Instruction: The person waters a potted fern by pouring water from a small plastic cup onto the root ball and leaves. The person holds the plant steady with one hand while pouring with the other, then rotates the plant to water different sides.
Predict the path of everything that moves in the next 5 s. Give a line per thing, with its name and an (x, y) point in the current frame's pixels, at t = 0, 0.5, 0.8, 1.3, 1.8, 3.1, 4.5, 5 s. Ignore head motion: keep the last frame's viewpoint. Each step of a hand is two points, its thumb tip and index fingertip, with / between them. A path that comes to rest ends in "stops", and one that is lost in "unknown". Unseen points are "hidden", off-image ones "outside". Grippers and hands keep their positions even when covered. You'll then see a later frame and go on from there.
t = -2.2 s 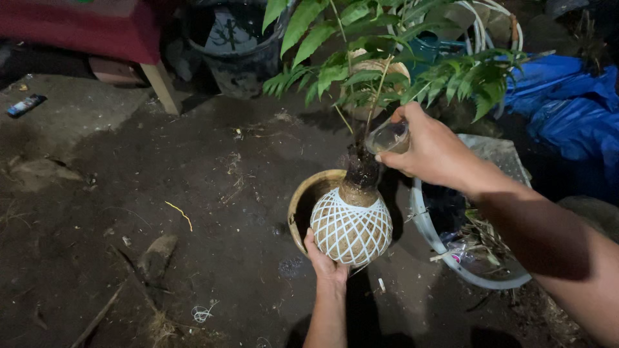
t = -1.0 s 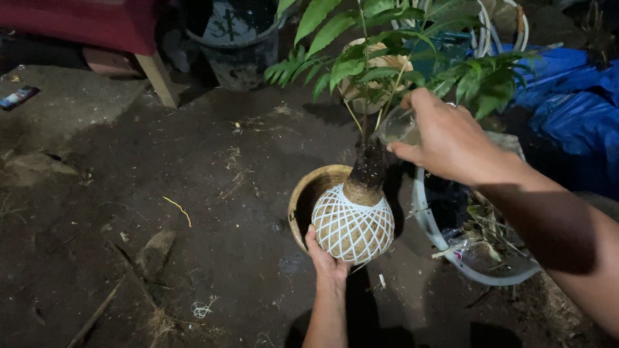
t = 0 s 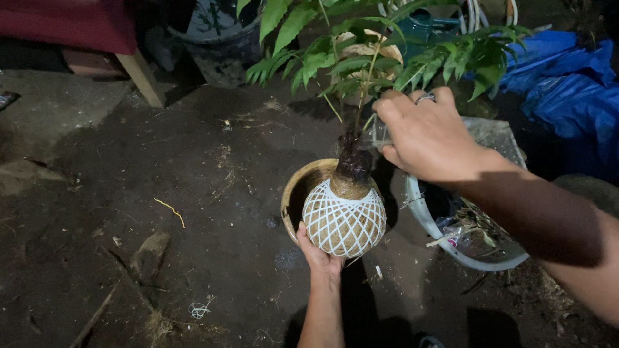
fern with white-netted root ball: (344, 207) (339, 204) (332, 199) (328, 191) (325, 191) (343, 206) stops
small clear plastic cup: (381, 133) (426, 149) (382, 188) hidden hidden (380, 158) (381, 172) (378, 135)
left hand: (300, 226)/(324, 211) (292, 221)/(314, 200) (290, 219)/(312, 198) (284, 210)/(307, 186) (277, 215)/(302, 191) (297, 223)/(322, 206) stops
right hand: (386, 154)/(383, 109) (413, 163)/(437, 120) (385, 174)/(396, 171) (323, 224)/(325, 216) (324, 221)/(326, 210) (375, 178)/(397, 135) (379, 191)/(393, 155) (376, 157)/(389, 107)

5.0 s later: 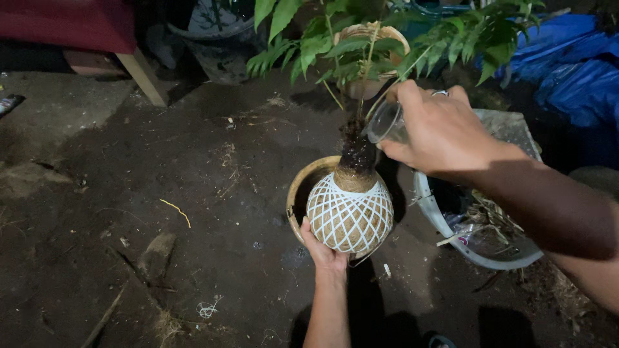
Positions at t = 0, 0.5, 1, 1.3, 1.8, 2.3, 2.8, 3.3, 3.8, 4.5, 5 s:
fern with white-netted root ball: (350, 202) (348, 201) (338, 196) (330, 196) (324, 198) (324, 197) (335, 199) (347, 204) (341, 199) (345, 203) (348, 207)
small clear plastic cup: (387, 126) (379, 145) (388, 162) (385, 169) (380, 179) (376, 187) (382, 176) (366, 180) (382, 214) (391, 170) (385, 136)
left hand: (304, 220)/(328, 204) (301, 221)/(327, 203) (292, 217)/(315, 195) (286, 219)/(311, 198) (281, 219)/(303, 199) (280, 219)/(304, 196) (290, 220)/(314, 196) (304, 220)/(328, 201) (299, 221)/(322, 199) (299, 218)/(321, 200) (300, 220)/(324, 204)
right hand: (385, 148)/(398, 97) (385, 169)/(388, 123) (393, 165)/(401, 151) (364, 187)/(365, 178) (328, 211)/(325, 201) (379, 201)/(388, 197) (384, 198)/(396, 164) (372, 204)/(377, 168) (387, 236)/(385, 200) (396, 194)/(397, 158) (391, 164)/(397, 118)

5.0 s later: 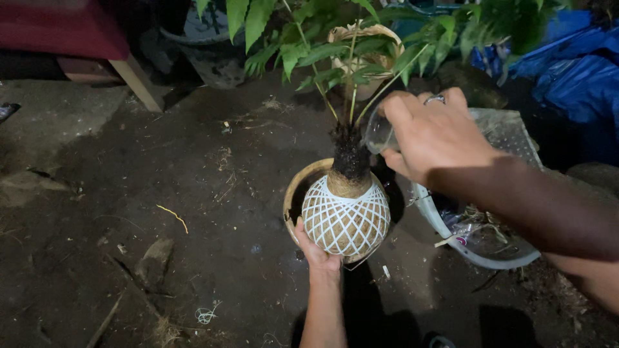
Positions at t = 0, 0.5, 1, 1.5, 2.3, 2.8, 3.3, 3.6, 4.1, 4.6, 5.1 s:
fern with white-netted root ball: (346, 205) (346, 204) (332, 194) (333, 187) (372, 195) (351, 190) (358, 199) (357, 202) (358, 182) (361, 190) (348, 188)
small clear plastic cup: (381, 131) (385, 134) (384, 169) hidden hidden hidden hidden hidden hidden hidden hidden
left hand: (298, 219)/(322, 202) (298, 218)/(324, 202) (287, 213)/(313, 191) (288, 216)/(310, 189) (317, 191)/(349, 185) (304, 203)/(317, 187) (310, 196)/(329, 190) (304, 196)/(330, 188) (294, 178)/(323, 172) (319, 170)/(336, 174) (301, 179)/(322, 177)
right hand: (388, 160)/(394, 113) (405, 142)/(391, 102) (383, 178)/(397, 159) (391, 183)/(369, 180) (409, 172)/(376, 178) (401, 168)/(359, 176) (400, 168)/(361, 176) (399, 161)/(359, 175) (405, 155)/(368, 155) (394, 155)/(359, 163) (391, 163)/(354, 172)

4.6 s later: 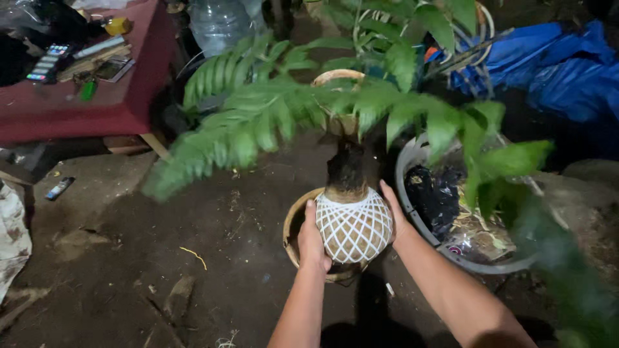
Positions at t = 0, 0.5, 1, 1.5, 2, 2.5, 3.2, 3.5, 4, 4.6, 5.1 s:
fern with white-netted root ball: (353, 216) (342, 215) (349, 215) (338, 220) (342, 220) (336, 228) (346, 224) (343, 239) (342, 255) (338, 248) (334, 257)
left hand: (310, 203)/(328, 205) (296, 213)/(317, 209) (359, 235)/(305, 210) (324, 230)/(292, 220) (275, 218)/(298, 214) (291, 224)/(304, 211) (318, 208)/(292, 194) (347, 209)/(334, 196) (347, 216)/(330, 190) (335, 213)/(324, 192) (336, 212)/(329, 193)
right hand: (380, 180)/(351, 192) (379, 188)/(349, 200) (381, 192)/(353, 195) (372, 196)/(343, 205) (375, 197)/(350, 200) (360, 200)/(341, 210) (372, 201)/(351, 205) (359, 207)/(342, 210) (357, 203)/(339, 209) (364, 200)/(346, 203) (366, 199)/(348, 201)

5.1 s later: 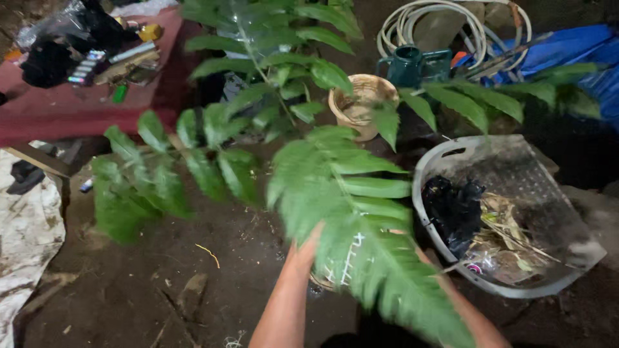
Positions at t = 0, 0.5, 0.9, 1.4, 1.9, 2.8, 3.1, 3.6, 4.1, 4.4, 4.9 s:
fern with white-netted root ball: (343, 261) (349, 251) (350, 241) (345, 233) (351, 254) (331, 199) (326, 192) (316, 187) (330, 191) stops
left hand: (346, 215)/(340, 195) (340, 208)/(334, 193) (334, 207)/(309, 183) (361, 210)/(331, 205) (355, 220)/(323, 197) (274, 172)/(290, 173) (270, 166)/(288, 163) (256, 162)/(277, 158) (274, 164)/(287, 165) (274, 163)/(279, 162) (276, 164)/(281, 163)
right hand: (380, 203)/(362, 203) (383, 204)/(381, 195) (389, 205)/(384, 200) (374, 237)/(379, 212) (392, 223)/(371, 217) (372, 164)/(358, 152) (369, 154)/(346, 147) (390, 141)/(356, 133) (371, 152)/(341, 147) (370, 153)/(340, 151) (372, 153)/(343, 151)

